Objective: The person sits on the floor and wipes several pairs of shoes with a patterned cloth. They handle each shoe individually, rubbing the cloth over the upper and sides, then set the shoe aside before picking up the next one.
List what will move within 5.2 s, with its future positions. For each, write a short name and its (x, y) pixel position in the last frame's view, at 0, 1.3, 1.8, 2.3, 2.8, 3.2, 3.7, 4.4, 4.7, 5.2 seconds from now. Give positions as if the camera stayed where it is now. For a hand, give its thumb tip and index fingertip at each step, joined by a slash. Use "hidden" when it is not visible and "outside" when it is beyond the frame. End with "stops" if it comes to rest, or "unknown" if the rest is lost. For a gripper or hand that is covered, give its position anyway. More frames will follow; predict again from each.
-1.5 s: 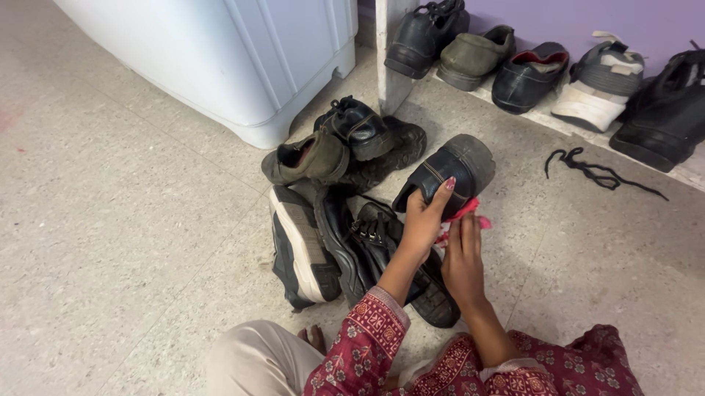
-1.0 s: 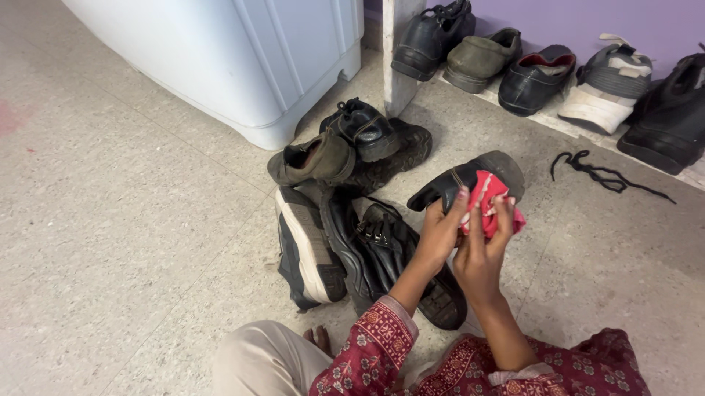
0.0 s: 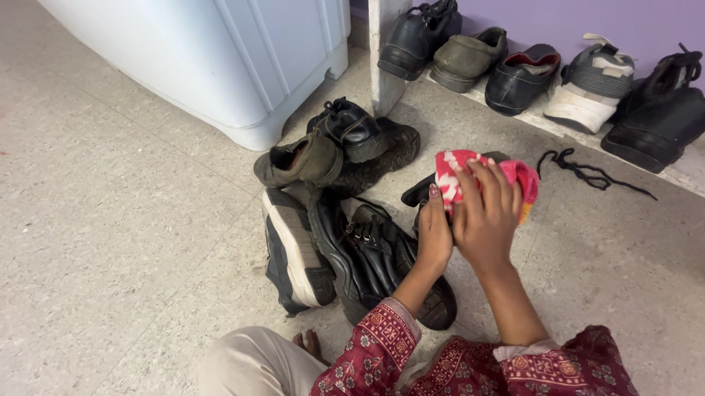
red and white patterned cloth: (476, 178) (494, 176) (446, 188) (409, 209) (418, 199) (424, 197) (408, 197) (427, 197) (413, 212) (427, 265)
black leather shoe with tan stitching: (449, 198) (471, 195) (390, 223) (426, 224) (420, 225) (417, 223) (419, 223) (420, 224) (421, 232) (425, 234)
left hand: (432, 192)/(459, 202) (458, 153)/(473, 164) (372, 196)/(372, 198) (391, 203)/(381, 199) (390, 202)/(380, 204) (387, 201)/(375, 202) (388, 201)/(376, 201) (402, 208)/(388, 208) (391, 217)/(396, 206) (407, 234)/(398, 223)
right hand: (462, 200)/(463, 173) (504, 179)/(505, 153) (462, 175)/(469, 163) (405, 239)/(405, 211) (422, 228)/(409, 201) (421, 225)/(413, 196) (421, 226)/(405, 199) (424, 226)/(419, 196) (394, 238)/(396, 200) (396, 248)/(411, 218)

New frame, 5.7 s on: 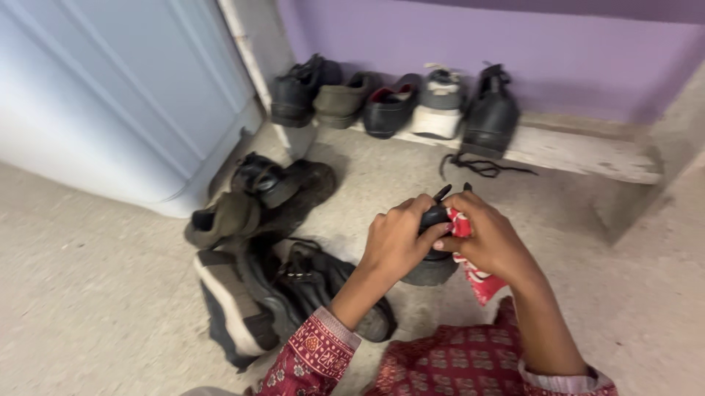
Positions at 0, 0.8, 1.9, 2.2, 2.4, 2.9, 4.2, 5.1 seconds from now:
red and white patterned cloth: (471, 259) (603, 183) (528, 123) (411, 154) (348, 178) (278, 212) (278, 255) (300, 247)
black leather shoe with tan stitching: (435, 242) (552, 145) stops
olive green slip-on shoe: (222, 220) (222, 220) (222, 220) (222, 220) (222, 220) (222, 220) (234, 221) (245, 225)
left hand: (445, 228)/(431, 212) (573, 187)/(588, 140) (454, 171)/(464, 128) (363, 203)/(361, 166) (316, 223)/(308, 188) (258, 264)/(240, 234) (264, 255)/(245, 227) (280, 260)/(253, 264)
right hand: (436, 246)/(445, 209) (595, 174)/(594, 146) (499, 163)/(493, 123) (398, 194)/(383, 160) (342, 215)/(324, 186) (280, 247)/(261, 220) (256, 228)/(261, 224) (277, 230)/(288, 212)

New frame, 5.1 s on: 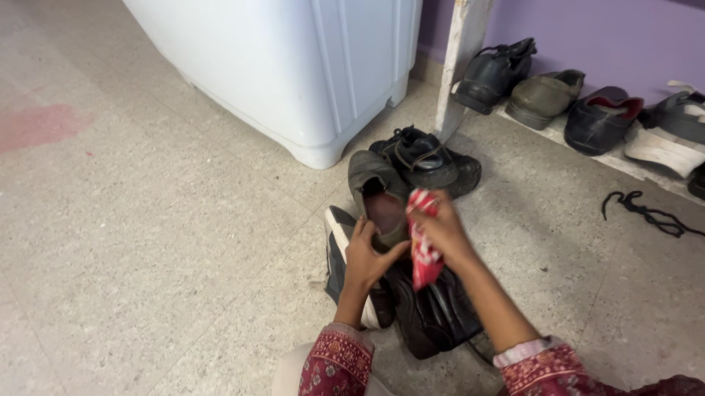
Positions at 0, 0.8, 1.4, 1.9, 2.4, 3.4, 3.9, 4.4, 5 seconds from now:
red and white patterned cloth: (424, 236) (397, 212) (383, 223) (357, 213) (360, 214) (384, 207) (400, 224) (407, 219) (415, 230)
olive green slip-on shoe: (380, 198) (389, 206) (374, 210) (357, 216) (356, 214) (384, 223) (405, 226) (406, 235) (418, 253)
left hand: (405, 244)/(376, 239) (383, 256)/(356, 255) (384, 252)/(387, 248) (352, 239)/(365, 239) (352, 237)/(363, 242) (387, 236)/(389, 230) (392, 249)/(389, 249) (405, 257)/(394, 259) (401, 240)/(390, 242)
right hand: (408, 213)/(419, 197) (402, 226)/(394, 196) (392, 243)/(377, 221) (361, 246)/(348, 223) (366, 237)/(353, 216) (396, 224)/(387, 201) (403, 245)/(395, 223) (416, 237)/(410, 217) (418, 249)/(412, 229)

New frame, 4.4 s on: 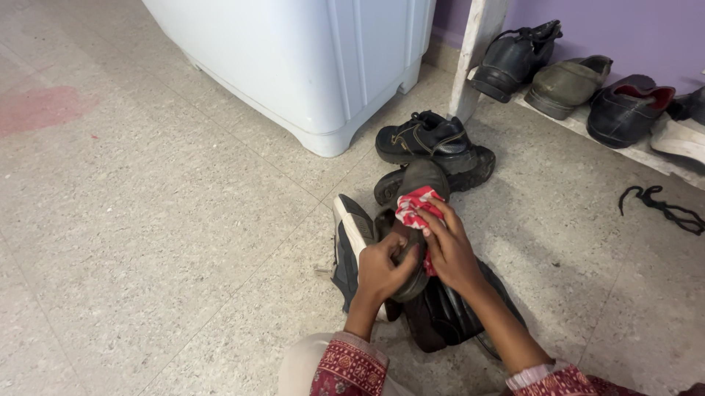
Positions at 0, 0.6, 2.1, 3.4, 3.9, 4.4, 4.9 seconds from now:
red and white patterned cloth: (419, 209) (426, 220) (493, 245) (500, 245) (483, 237) (483, 238) (506, 244)
olive green slip-on shoe: (416, 225) (428, 243) (474, 268) (479, 265) (482, 266) (476, 263) (476, 265)
left hand: (416, 248)/(404, 249) (412, 231)/(400, 233) (463, 255)/(449, 254) (459, 250)/(438, 243) (464, 253)/(446, 239) (453, 246)/(436, 235) (455, 248)/(438, 236)
right hand: (427, 228)/(421, 208) (429, 240)/(423, 219) (500, 267)/(489, 238) (511, 274)/(499, 252) (494, 283)/(480, 250) (493, 285)/(482, 251) (507, 280)/(499, 246)

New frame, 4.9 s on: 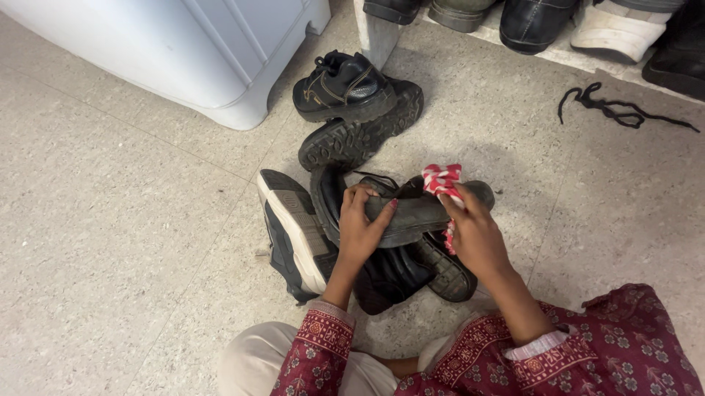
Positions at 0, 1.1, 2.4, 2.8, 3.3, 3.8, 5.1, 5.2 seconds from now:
red and white patterned cloth: (444, 187) (447, 196) (451, 215) (452, 215) (454, 196) (459, 204) (487, 182) (488, 182)
olive green slip-on shoe: (416, 217) (409, 204) (412, 204) (412, 204) (409, 195) (409, 194) (428, 185) (430, 185)
left hand: (391, 205)/(373, 196) (395, 232)/(388, 214) (408, 230)/(399, 214) (408, 230)/(400, 214) (388, 215)/(389, 209) (417, 218)/(399, 203) (434, 215)/(423, 208) (436, 217)/(423, 210)
right hand: (452, 224)/(437, 191) (457, 220)/(446, 187) (469, 239)/(447, 228) (465, 237)/(445, 223) (464, 221)/(451, 195) (465, 228)/(449, 201) (475, 228)/(479, 185) (471, 224)/(476, 182)

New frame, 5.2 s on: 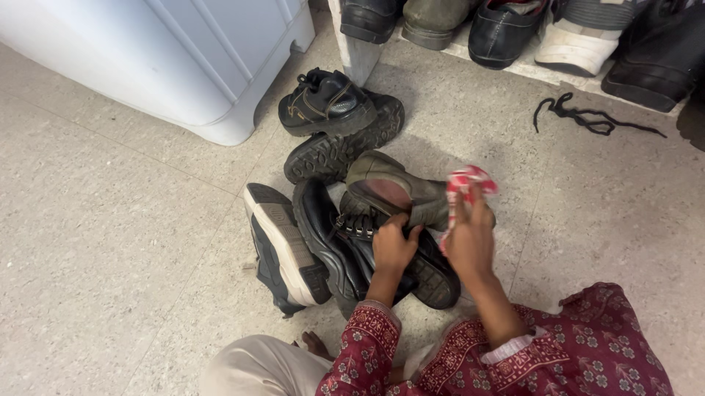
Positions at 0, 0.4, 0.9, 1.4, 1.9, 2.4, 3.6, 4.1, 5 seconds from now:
red and white patterned cloth: (468, 191) (467, 195) (430, 188) (449, 192) (376, 173) (370, 169) (450, 201) (487, 196) (435, 230)
olive green slip-on shoe: (413, 195) (415, 194) (417, 195) (415, 196) (427, 211) (427, 210) (413, 193) (473, 126) (360, 192)
left hand: (420, 226)/(408, 219) (419, 227)/(407, 220) (418, 228)/(407, 223) (420, 207)/(408, 218) (416, 222)/(418, 220) (419, 223)/(415, 215) (408, 194)/(400, 185) (425, 177)/(451, 153) (431, 259)/(422, 242)
right hand: (453, 232)/(456, 191) (455, 230)/(458, 191) (442, 236)/(432, 198) (448, 231)/(435, 201) (399, 219)/(376, 189) (397, 212)/(378, 182) (439, 248)/(442, 209) (479, 212)/(501, 180) (442, 235)/(433, 217)

